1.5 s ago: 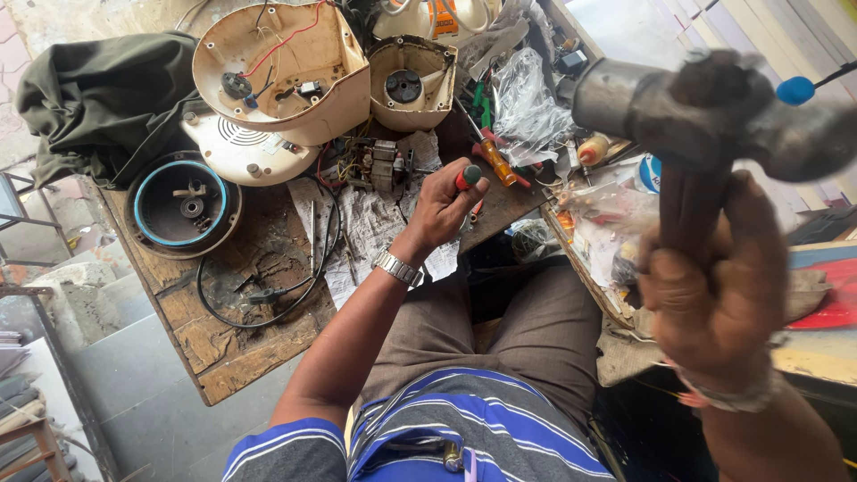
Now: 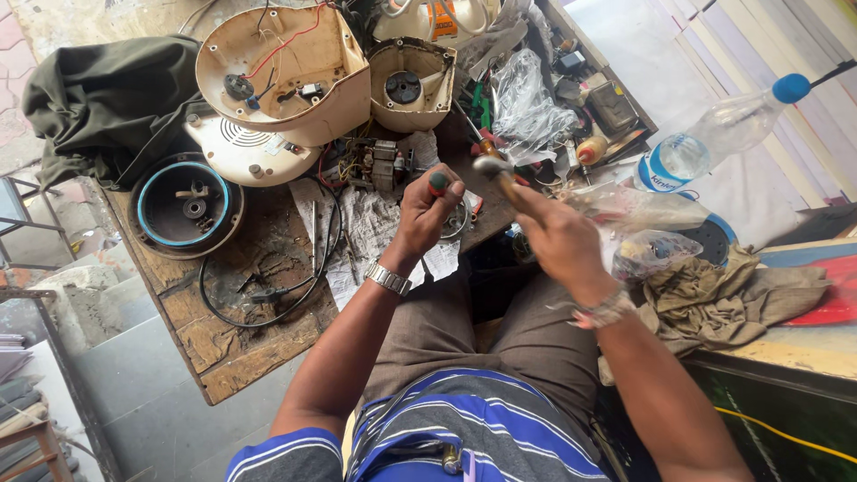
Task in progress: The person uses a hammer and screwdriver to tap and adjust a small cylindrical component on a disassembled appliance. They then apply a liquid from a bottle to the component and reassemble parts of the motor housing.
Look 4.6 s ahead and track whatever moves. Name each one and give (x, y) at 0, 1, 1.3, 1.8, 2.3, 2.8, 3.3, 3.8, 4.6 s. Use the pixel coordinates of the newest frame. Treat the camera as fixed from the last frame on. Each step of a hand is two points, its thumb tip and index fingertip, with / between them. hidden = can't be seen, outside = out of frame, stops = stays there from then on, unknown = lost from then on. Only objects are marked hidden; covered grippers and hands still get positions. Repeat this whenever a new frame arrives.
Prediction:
ball-peen hammer with wooden handle: (516, 191) (470, 176) (470, 176) (470, 176) (467, 177) (520, 112) (613, 114) (481, 203) (606, 163)
red screwdriver with green end cap: (437, 186) (375, 184) (370, 192) (394, 188) (427, 188) (446, 181) stops
round metal motor end bracket: (451, 217) (435, 210) stops
left hand: (461, 185)/(455, 199) (392, 179)/(400, 187) (386, 185)/(393, 195) (413, 186)/(416, 199) (454, 190)/(445, 204) (478, 179)/(456, 200) (482, 185)/(457, 203) (484, 199)/(483, 189) (478, 178)/(448, 194)
right hand: (519, 217)/(518, 183) (423, 252)/(450, 190) (422, 253)/(450, 189) (488, 200)/(491, 172) (483, 199)/(477, 167) (530, 160)/(544, 119) (638, 192)/(681, 119) (517, 242)/(503, 182) (631, 233)/(657, 170)

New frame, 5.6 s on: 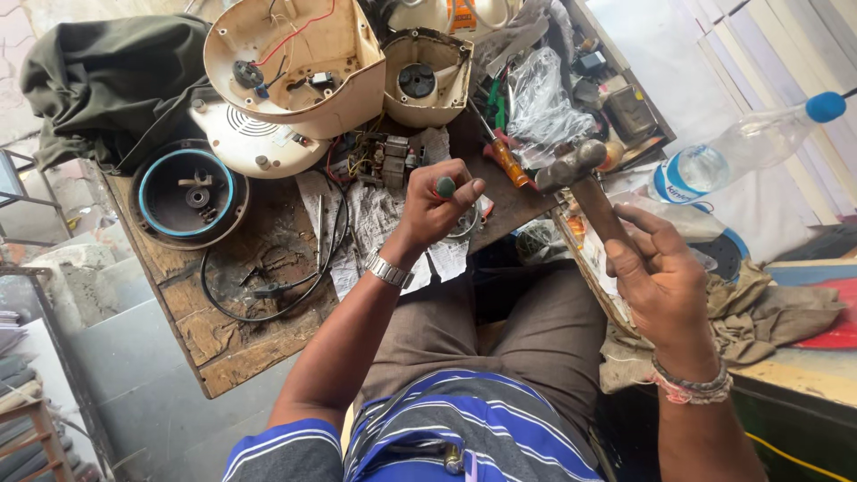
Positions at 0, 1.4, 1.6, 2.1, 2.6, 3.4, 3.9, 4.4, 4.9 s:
ball-peen hammer with wooden handle: (595, 204) (481, 178) stops
red screwdriver with green end cap: (445, 191) (533, 184) (514, 145) (494, 154) stops
left hand: (482, 183)/(459, 199) (464, 243)/(436, 197) (447, 244)/(407, 198) (450, 250)/(430, 202) (424, 203)/(433, 223) (424, 203)/(433, 225) (431, 206)/(438, 226) (437, 209)/(443, 221) (446, 255)/(435, 215)
right hand: (610, 244)/(618, 209) (536, 210)/(548, 188) (518, 186)/(538, 151) (514, 301)/(520, 282) (499, 302)/(502, 289) (497, 302)/(498, 289) (471, 237)/(466, 210) (478, 242)/(482, 225) (511, 250)/(527, 219)

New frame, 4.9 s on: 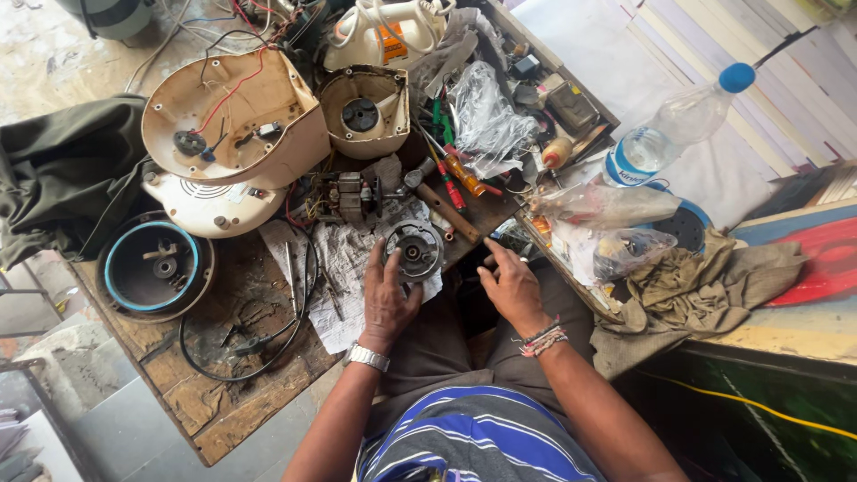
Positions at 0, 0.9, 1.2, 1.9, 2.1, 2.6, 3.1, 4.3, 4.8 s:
small yellowish oil bottle with red nozzle: (557, 153) (555, 162) (557, 155) (446, 247) (442, 249) (438, 247) (440, 251) (442, 246) (435, 249)
left hand: (417, 285)/(397, 250) (430, 280)/(376, 240) (427, 280)/(373, 239) (429, 277)/(382, 232) stops
right hand: (480, 270)/(488, 237) (560, 174)/(561, 140) (543, 171)/(568, 146) (449, 259)/(465, 228) (443, 259)/(458, 230) (439, 258)/(452, 229) (441, 264)/(454, 234) (443, 257)/(456, 230) (437, 261)/(449, 232)

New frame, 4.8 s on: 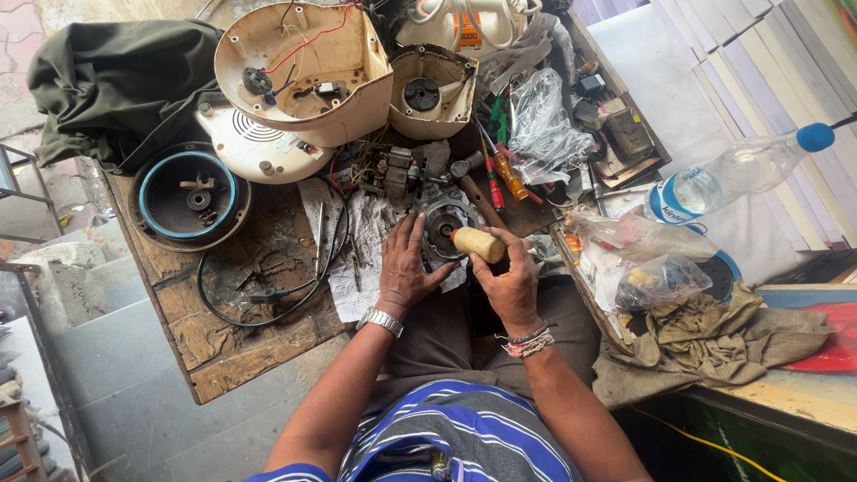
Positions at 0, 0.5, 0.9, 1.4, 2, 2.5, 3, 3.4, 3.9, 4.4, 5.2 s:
small yellowish oil bottle with red nozzle: (478, 244) (485, 246) (482, 248) (488, 244) (485, 243) (476, 242) (524, 240) (505, 366) (507, 402) (520, 372) (508, 251)
left hand: (456, 266)/(420, 213) (456, 266)/(420, 213) (456, 267)/(420, 214) (456, 265)/(417, 214) (457, 265)/(416, 215) (455, 265)/(415, 215) (454, 264)/(406, 212) (445, 353)/(401, 294) (424, 371)/(415, 342) (460, 388)/(424, 333) (460, 290)/(426, 225)
right hand: (472, 255)/(493, 230) (480, 256)/(501, 231) (476, 258)/(498, 233) (483, 254)/(504, 230) (479, 254)/(500, 228) (471, 256)/(491, 229) (540, 246)/(548, 225) (527, 337)/(515, 325) (537, 371)/(529, 355) (527, 365)/(530, 345) (493, 264)/(533, 235)

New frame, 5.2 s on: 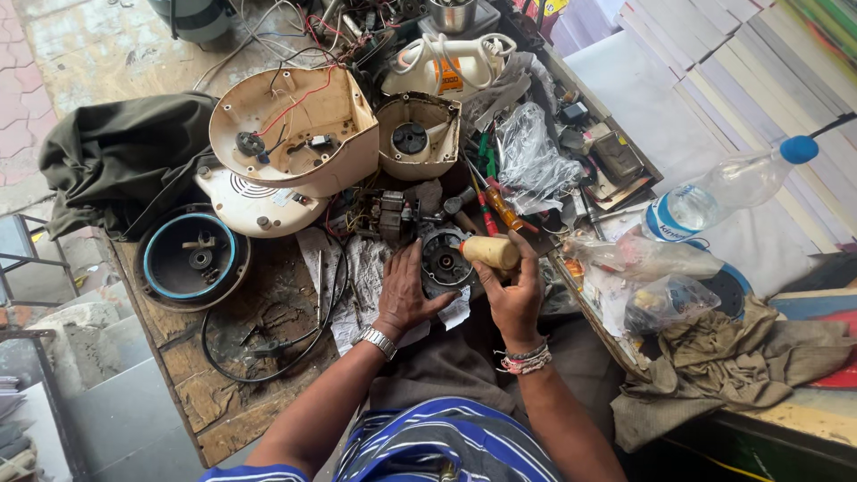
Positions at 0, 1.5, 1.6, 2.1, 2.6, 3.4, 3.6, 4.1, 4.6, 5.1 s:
right hand: (477, 265)/(509, 235) (469, 271)/(496, 239) (468, 271)/(495, 239) (469, 270)/(497, 238) (472, 267)/(501, 238) (467, 265)/(495, 236) (464, 267)/(492, 236) (470, 268)/(498, 237) (463, 267)/(491, 236) (464, 271)/(490, 239)

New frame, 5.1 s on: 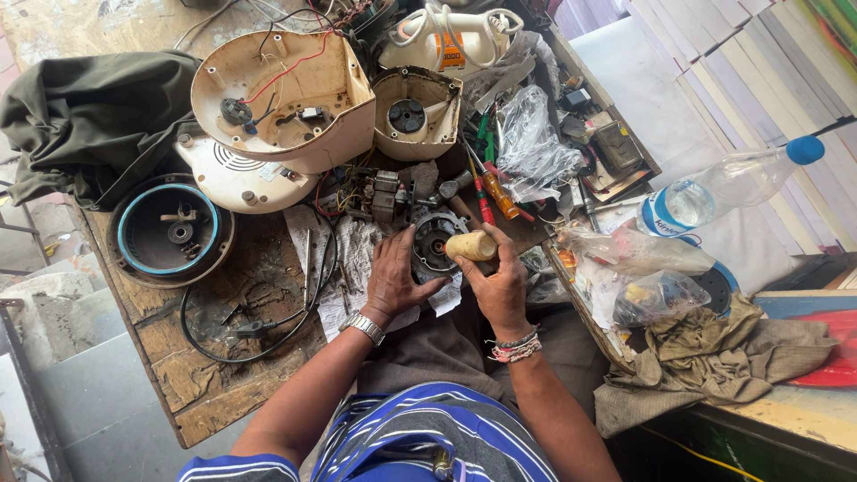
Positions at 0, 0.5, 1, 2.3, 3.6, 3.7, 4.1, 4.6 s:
small yellowish oil bottle with red nozzle: (471, 246) (482, 240) (543, 231) (604, 181) stops
left hand: (445, 282)/(410, 225) (445, 282)/(411, 224) (444, 281)/(409, 224) (445, 283)/(409, 222) (400, 202)/(346, 152) (402, 200)/(352, 154) (407, 173)/(358, 142) (388, 187)/(355, 160)
right hand: (457, 258)/(485, 226) (470, 250)/(506, 221) (559, 238)/(553, 231) (558, 233)/(576, 222) (452, 258)/(460, 250) stops

